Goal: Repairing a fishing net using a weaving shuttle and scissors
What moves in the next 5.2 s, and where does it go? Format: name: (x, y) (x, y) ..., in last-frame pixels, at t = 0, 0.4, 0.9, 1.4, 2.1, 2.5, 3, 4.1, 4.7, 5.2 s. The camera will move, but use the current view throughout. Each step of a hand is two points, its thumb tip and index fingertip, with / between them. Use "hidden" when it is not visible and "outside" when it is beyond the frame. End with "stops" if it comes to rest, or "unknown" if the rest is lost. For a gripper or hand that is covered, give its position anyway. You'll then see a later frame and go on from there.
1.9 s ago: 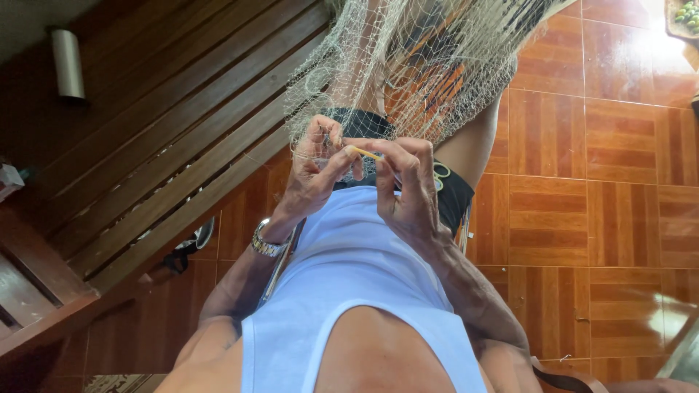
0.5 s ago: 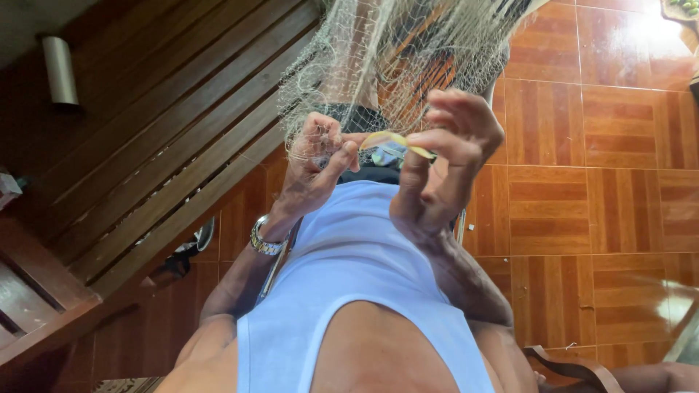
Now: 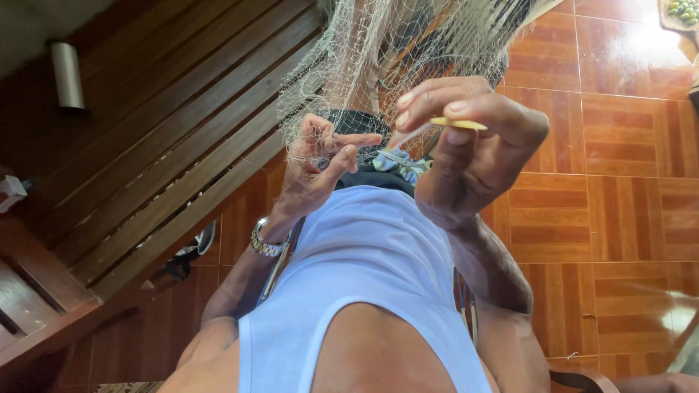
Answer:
yellow weaving shuttle: (433, 123) (391, 90) (324, 89) (370, 116) (374, 139) (371, 133) (352, 151) (435, 139) (393, 177) (379, 199)
white fishing net: (382, 63) (366, 52) (384, 10) (379, 37) (377, 51) (375, 52) (378, 53) (371, 57) (376, 62) (378, 64)
left hand: (352, 149)/(326, 148) (361, 147)/(327, 140) (359, 142)/(333, 137) (348, 131)/(323, 141) (354, 133)/(329, 145) (349, 134)/(329, 146) (348, 137)/(330, 149) (347, 144)/(332, 151) (352, 147)/(337, 152) (355, 149)/(336, 157)
right hand: (462, 128)/(466, 116) (412, 97)/(412, 82) (349, 97)/(332, 71) (386, 119)/(375, 107) (388, 144)/(374, 138) (383, 137)/(374, 129) (353, 152)/(341, 137) (432, 143)/(423, 126) (377, 180)/(370, 177) (377, 191)/(354, 181)

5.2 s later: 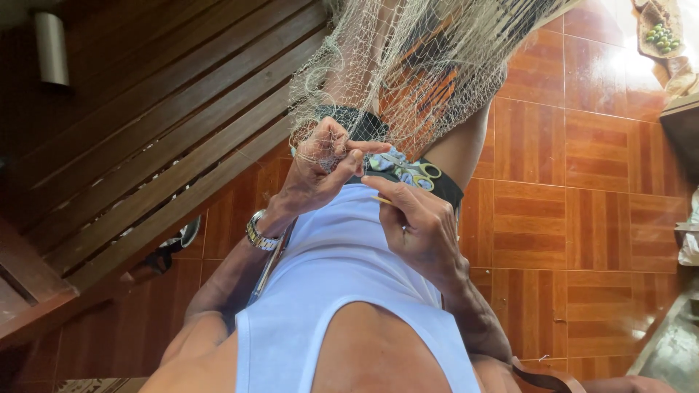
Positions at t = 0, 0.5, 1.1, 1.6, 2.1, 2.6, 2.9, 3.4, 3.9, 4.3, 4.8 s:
yellow weaving shuttle: (387, 202) (410, 193) (417, 193) (375, 202) (448, 212) (383, 158) (376, 159) (368, 158) (368, 158) (371, 158) (385, 166)
left hand: (363, 150)/(344, 157) (361, 150)/(345, 158) (357, 148)/(337, 149) (358, 140)/(331, 139) (338, 127)/(333, 139) (336, 129)/(331, 140) (339, 132)/(333, 141) (352, 136)/(340, 143) (351, 133)/(343, 140) (347, 139)/(339, 144) (334, 130)/(333, 140)
right hand: (384, 193)/(363, 182) (400, 185)/(381, 180) (400, 180)/(381, 171) (368, 192)/(348, 167) (441, 200)/(412, 166) (390, 165)/(389, 157) (385, 164)/(381, 158) (381, 163)/(374, 159) (381, 159)/(374, 156) (385, 161)/(378, 153) (395, 170)/(393, 164)

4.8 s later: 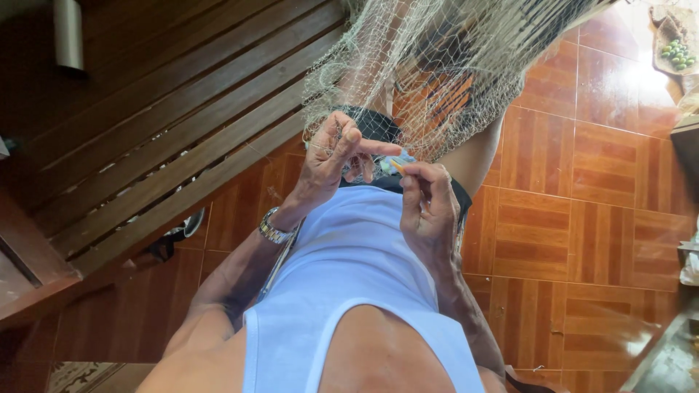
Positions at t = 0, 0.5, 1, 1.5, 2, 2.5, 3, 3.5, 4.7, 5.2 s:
yellow weaving shuttle: (401, 169) (389, 162) (386, 161) (390, 165) (392, 167) (386, 157) (453, 138) (539, 146) (580, 127) (586, 147)
white fishing net: (411, 70) (409, 71) (412, 72) (415, 71) (416, 70) (423, 71) (434, 67) (426, 72) (422, 75) (419, 74)
left hand: (351, 130)/(349, 140) (362, 137)/(357, 145) (367, 139)/(360, 150) (367, 144)/(359, 154) (373, 151)/(360, 161) (385, 156)/(371, 163) (383, 157)/(367, 158) (368, 155)/(348, 152) (369, 149)/(347, 151) (366, 148)/(345, 149)
right hand: (411, 174)/(409, 167) (404, 169)/(399, 159) (402, 170)/(397, 164) (401, 170)/(396, 152) (388, 168)/(399, 154) (386, 159)/(386, 150) (480, 147)/(471, 137) (545, 149)/(547, 141) (581, 136)/(569, 132) (593, 152)/(577, 150)

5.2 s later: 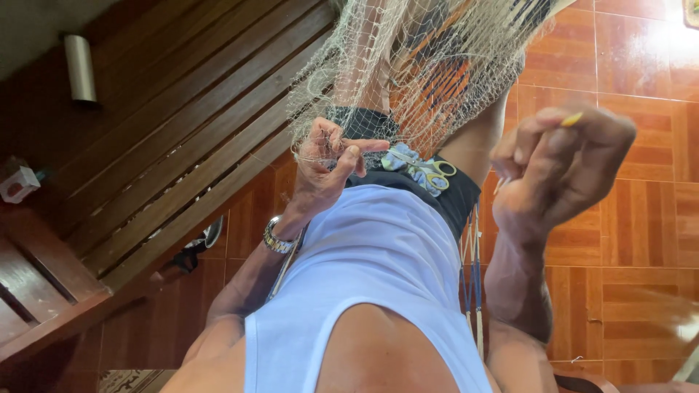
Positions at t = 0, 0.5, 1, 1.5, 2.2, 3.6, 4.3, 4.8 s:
yellow weaving shuttle: (566, 123) (397, 265) (375, 236) (415, 237) (382, 269) (394, 276) (427, 263) (445, 249)
white fishing net: (399, 66) (400, 64) (395, 62) (409, 55) (420, 51) (406, 63) (413, 58) (416, 55)
left hand: (354, 146)/(334, 149) (371, 145)/(333, 140) (334, 125)/(329, 139) (349, 133)/(325, 141) (355, 128)/(336, 136) (351, 132)/(329, 139) (349, 128)/(327, 136) (357, 136)/(327, 133)
right hand: (571, 128)/(559, 128) (403, 263)/(380, 258) (375, 235)/(364, 233) (423, 233)/(407, 229) (393, 265)/(384, 266) (395, 273)/(385, 274) (435, 264)/(418, 260) (449, 252)/(431, 247)

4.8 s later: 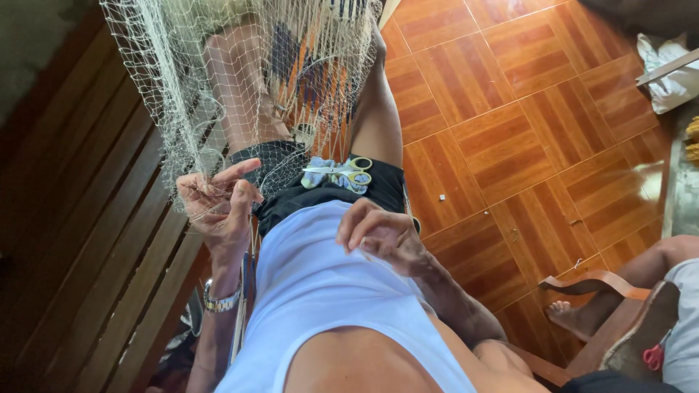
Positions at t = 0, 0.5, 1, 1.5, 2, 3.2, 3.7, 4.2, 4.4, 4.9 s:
yellow weaving shuttle: (364, 241) (337, 274) (316, 271) (319, 252) (319, 235) stops
yellow-handled scissors: (345, 170) (345, 170) (345, 170) (345, 170) (345, 170) (366, 200) (302, 194) (303, 190) (306, 193) (306, 203)
white fishing net: (256, 85) (255, 94) (242, 99) (237, 102) (244, 119) (219, 112) (219, 99) (217, 102) (222, 103) (243, 101)
left hand: (242, 178)/(211, 188) (270, 174)/(220, 183) (241, 183)/(212, 191) (237, 179)/(208, 190) (260, 177)/(215, 186) (272, 207)/(219, 197) (278, 212)/(223, 201) (277, 211)/(224, 199) (277, 213)/(224, 200) (294, 218)/(259, 183)
right hand: (360, 244)/(347, 246) (332, 274)/(320, 276) (306, 275)/(297, 276) (310, 258)/(304, 255) (336, 210)/(326, 206) (372, 215)/(365, 186) (315, 200)/(309, 176) (315, 196)/(310, 172) (317, 199)/(312, 174) (318, 208)/(317, 183)

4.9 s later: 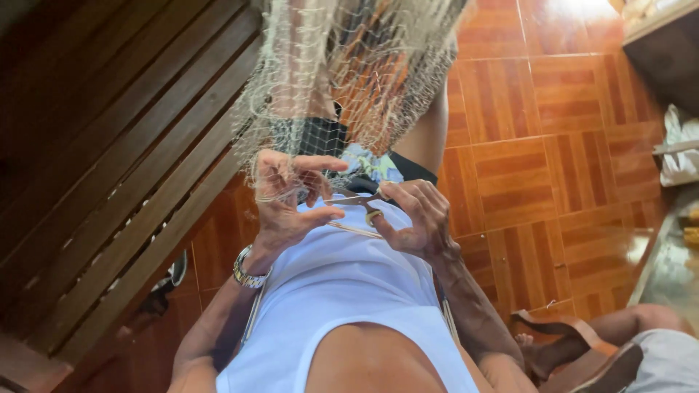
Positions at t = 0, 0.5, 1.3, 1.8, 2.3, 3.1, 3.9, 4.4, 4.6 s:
yellow weaving shuttle: (354, 229) (354, 229) (354, 229) (354, 229) (354, 229) (354, 229) (333, 224) (423, 158) (420, 135)
yellow-handled scissors: (363, 201) (368, 203) (373, 203) (374, 198) (354, 185) (380, 194) (392, 197) stops
white fishing net: (339, 81) (354, 80) (348, 87) (331, 78) (331, 76) (327, 82) (324, 62) (328, 54) (332, 50)
left hand: (353, 215)/(328, 170) (358, 211)/(312, 177) (356, 213)/(315, 177) (350, 210)/(300, 181) (353, 213)/(306, 181) (345, 209)/(296, 178) (243, 139)/(239, 145) (236, 124)/(230, 134) (242, 121)/(234, 128)
right hand: (371, 208)/(381, 184) (375, 213)/(386, 185) (377, 218)/(390, 187) (378, 208)/(391, 180) (363, 196)/(373, 169) (384, 197)/(396, 178) (338, 224)/(336, 219) (414, 142)/(391, 143) (420, 120)/(381, 108)

